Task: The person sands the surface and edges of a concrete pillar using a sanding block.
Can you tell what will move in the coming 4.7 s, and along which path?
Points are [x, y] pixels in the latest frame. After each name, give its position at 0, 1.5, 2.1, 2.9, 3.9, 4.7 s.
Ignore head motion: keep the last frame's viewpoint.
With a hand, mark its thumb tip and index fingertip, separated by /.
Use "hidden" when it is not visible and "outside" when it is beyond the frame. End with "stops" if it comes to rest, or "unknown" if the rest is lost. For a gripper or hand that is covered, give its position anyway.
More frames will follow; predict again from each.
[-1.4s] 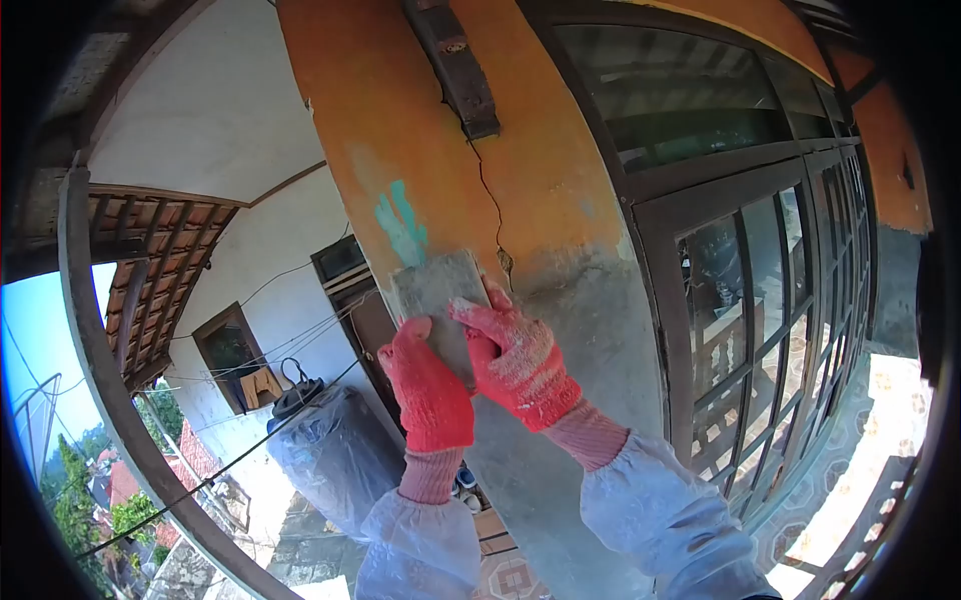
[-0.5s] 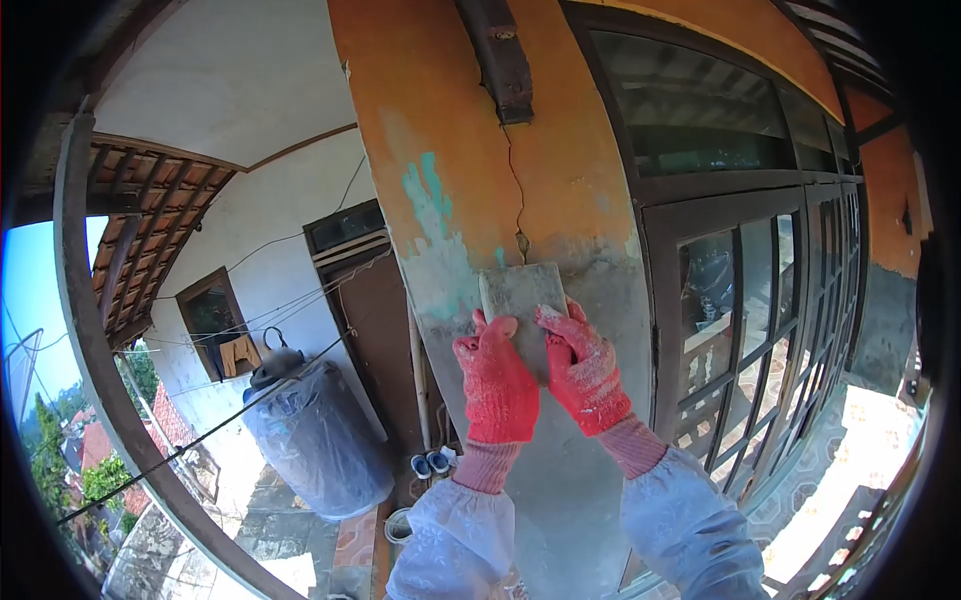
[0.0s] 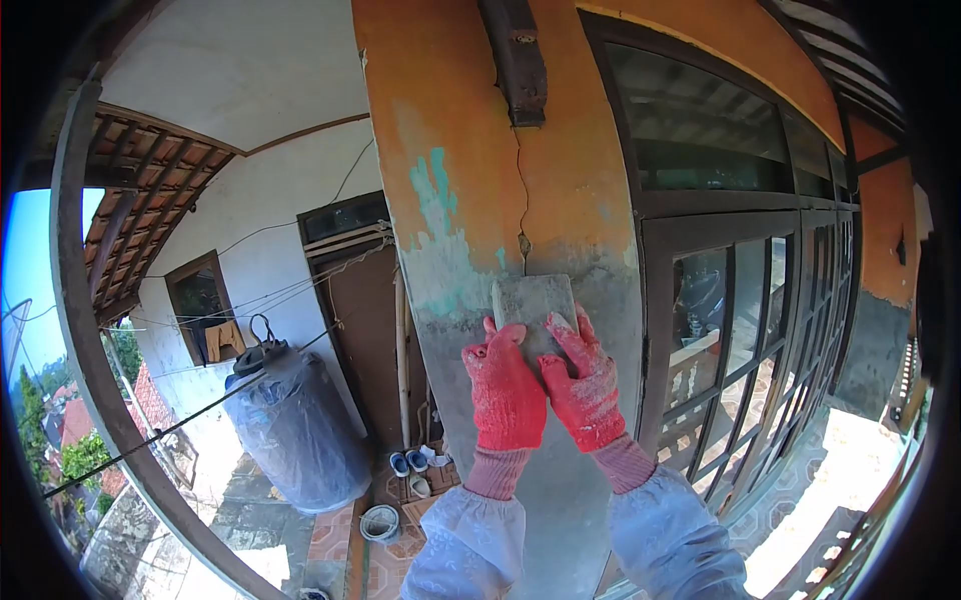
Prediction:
gray rectangular sanding block: [535, 328] [546, 308] [543, 335] [511, 318] [475, 238] [444, 197]
left hand: [529, 354]/[517, 330] [540, 341]/[525, 318] [538, 361]/[526, 337] [508, 348]/[493, 318] [474, 282]/[458, 251] [406, 380]/[404, 358]
right hand: [542, 369]/[548, 325] [563, 335]/[559, 303] [566, 355]/[559, 327] [531, 338]/[525, 307] [503, 264]/[489, 235] [432, 248]/[446, 169]

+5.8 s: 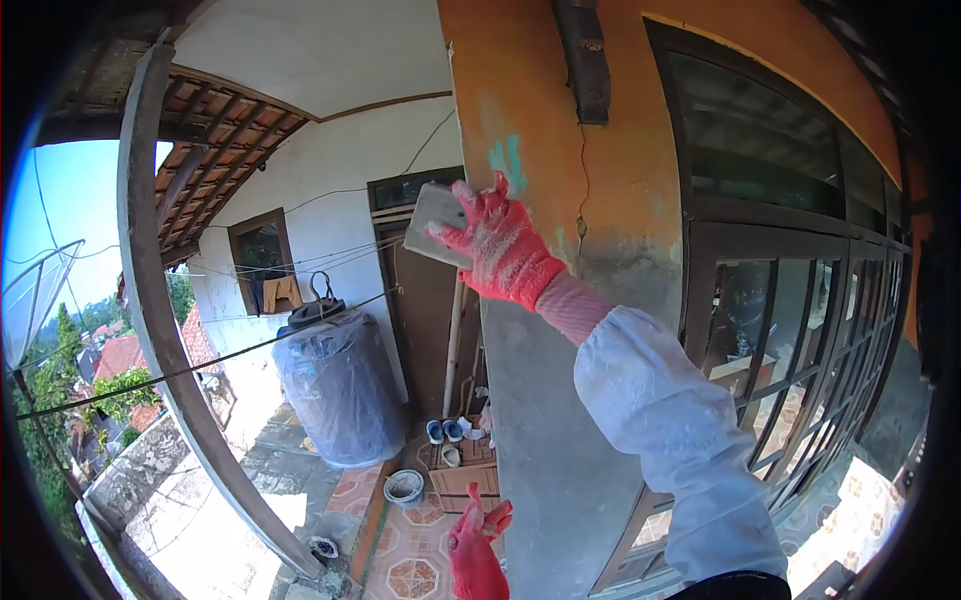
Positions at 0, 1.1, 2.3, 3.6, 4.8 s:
gray rectangular sanding block: [451, 228] [627, 256] [674, 461] [561, 358] [536, 319]
left hand: [469, 514]/[470, 497] [596, 520]/[591, 505] [667, 463]/[661, 454] [530, 359]/[533, 353] [534, 333]/[527, 291]
right hand: [464, 265]/[436, 221] [607, 294]/[622, 241] [691, 476]/[685, 463] [548, 416]/[589, 359] [547, 339]/[567, 303]

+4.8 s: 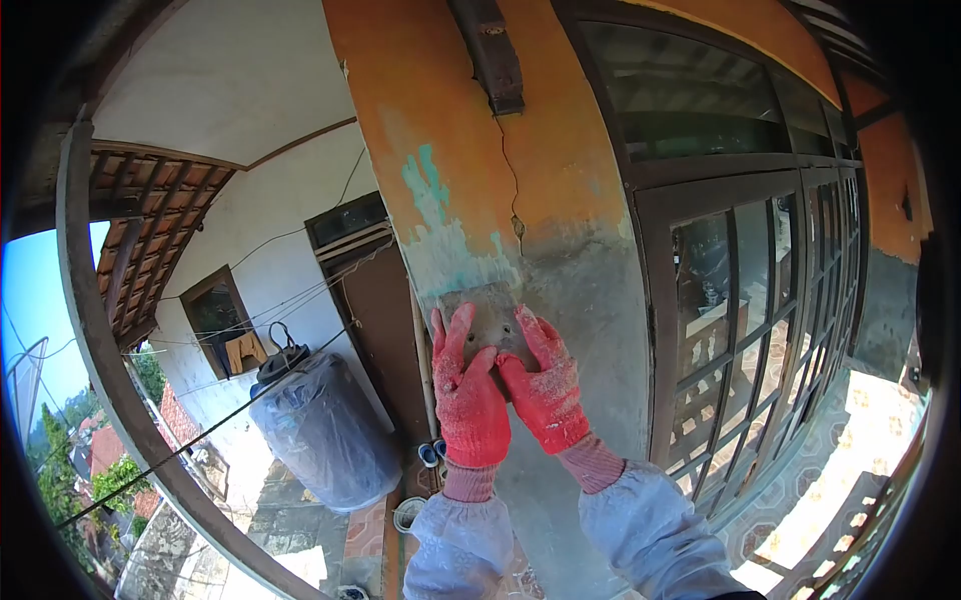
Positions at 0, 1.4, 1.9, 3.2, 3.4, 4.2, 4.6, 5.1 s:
gray rectangular sanding block: [486, 339] [478, 289] [480, 276] [478, 295] [459, 224] [453, 221] [449, 223] [460, 229]
left hand: [488, 356]/[470, 312] [468, 314]/[465, 301] [471, 282]/[457, 280] [463, 326]/[457, 317] [452, 251]/[440, 242] [440, 250]/[429, 242] [449, 248]/[433, 245] [455, 244]/[441, 232]
right hand: [504, 357]/[517, 313] [499, 311]/[490, 284] [501, 281]/[490, 261] [498, 317]/[488, 295] [481, 241]/[468, 219] [475, 241]/[463, 219] [471, 246]/[459, 227] [479, 238]/[466, 222]

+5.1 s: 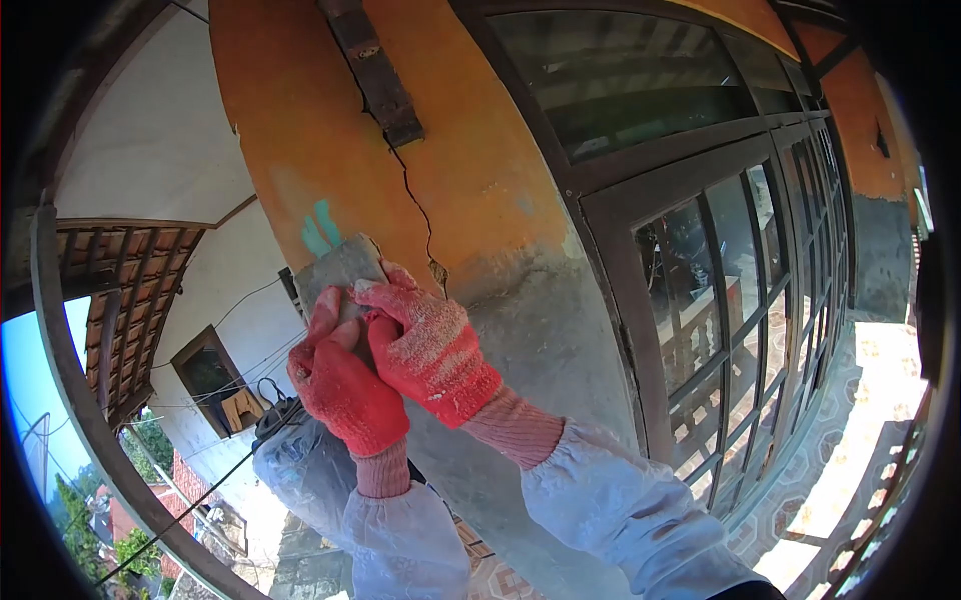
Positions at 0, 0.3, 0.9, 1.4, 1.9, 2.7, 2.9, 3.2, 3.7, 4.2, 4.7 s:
gray rectangular sanding block: [351, 300] [305, 219] [303, 267] [357, 339] [349, 341] [355, 351] [316, 287] [331, 317] [343, 325] [345, 344] [353, 303]
left hand: [344, 320]/[333, 306] [322, 239]/[307, 226] [319, 289]/[304, 270] [354, 367]/[333, 362] [342, 361]/[332, 367] [362, 375]/[347, 377] [339, 324]/[323, 334] [342, 351]/[330, 358] [350, 362]/[341, 347] [327, 396]/[339, 369] [298, 427]/[302, 387]
right hand: [376, 305]/[359, 288] [331, 227]/[318, 216] [326, 274]/[314, 259] [385, 360]/[370, 337] [363, 354]/[354, 331] [373, 378]/[365, 351] [343, 322]/[333, 292] [355, 340]/[345, 313] [380, 343]/[360, 321] [359, 373]/[375, 314] [368, 353]/[344, 277]

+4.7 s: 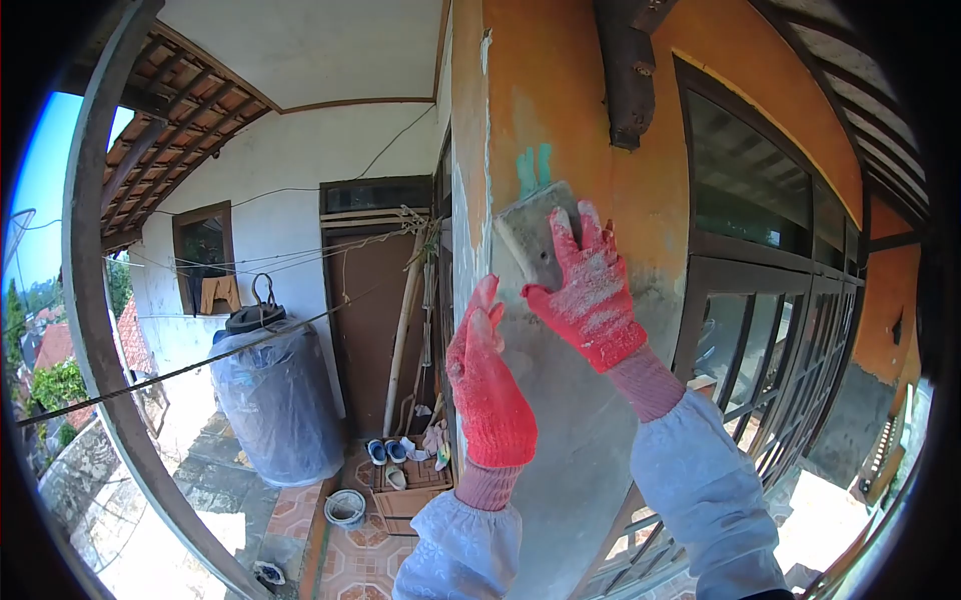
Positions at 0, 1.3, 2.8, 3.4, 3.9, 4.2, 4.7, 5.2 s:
gray rectangular sanding block: [545, 240] [437, 370] [589, 356] [580, 241] [582, 183] [584, 198] [570, 173] [579, 224]
left hand: [491, 320]/[492, 285] [499, 492]/[475, 453] [581, 362]/[582, 329] [572, 264]/[574, 222] [587, 221]/[590, 186] [589, 230]/[596, 217] [581, 201]/[585, 189] [579, 241]/[581, 239]
right hand: [528, 287]/[553, 215] [443, 429]/[428, 360] [582, 412]/[608, 345] [589, 266]/[590, 235] [605, 207]/[597, 179] [604, 225]/[596, 196] [596, 195]/[585, 169] [603, 242]/[593, 219]

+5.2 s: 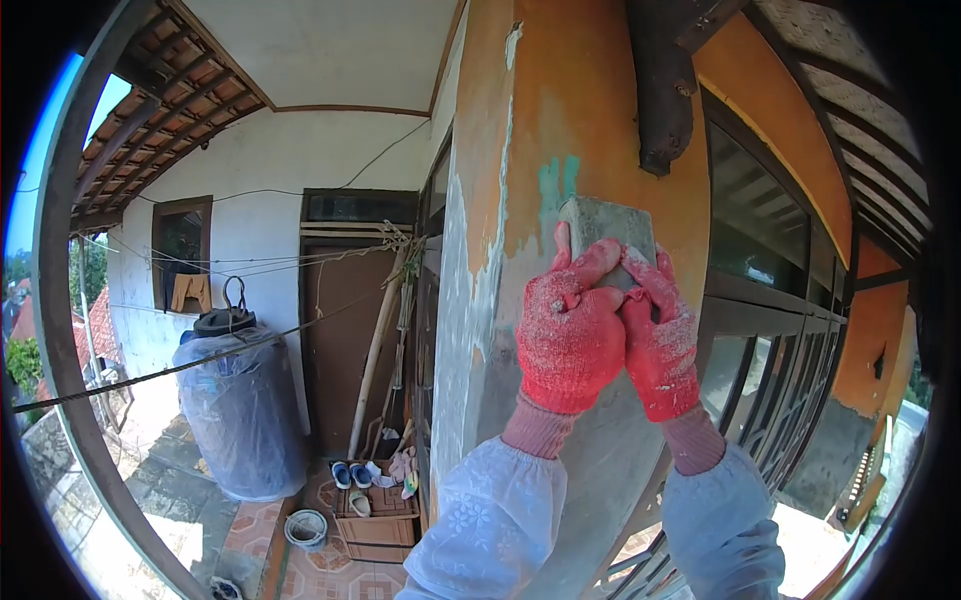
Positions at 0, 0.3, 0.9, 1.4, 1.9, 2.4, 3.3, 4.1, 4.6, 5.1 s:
gray rectangular sanding block: [611, 255] [611, 191] [612, 210] [615, 173] [616, 128] [616, 136] [619, 215] [619, 165] [625, 195] [608, 147]
left hand: [613, 275]/[617, 273] [619, 226]/[619, 227] [623, 241]/[627, 231] [626, 200]/[631, 188] [619, 151]/[627, 134] [619, 163]/[624, 148] [623, 240]/[628, 209] [618, 194]/[623, 174] [626, 219]/[632, 192] [611, 160]/[618, 143]
right hand: [634, 278]/[624, 250] [637, 224]/[624, 193] [634, 244]/[619, 218] [637, 191]/[621, 171] [636, 153]/[624, 132] [637, 165]/[625, 145] [629, 237]/[620, 209] [638, 189]/[625, 167] [640, 224]/[630, 197] [640, 158]/[617, 145]

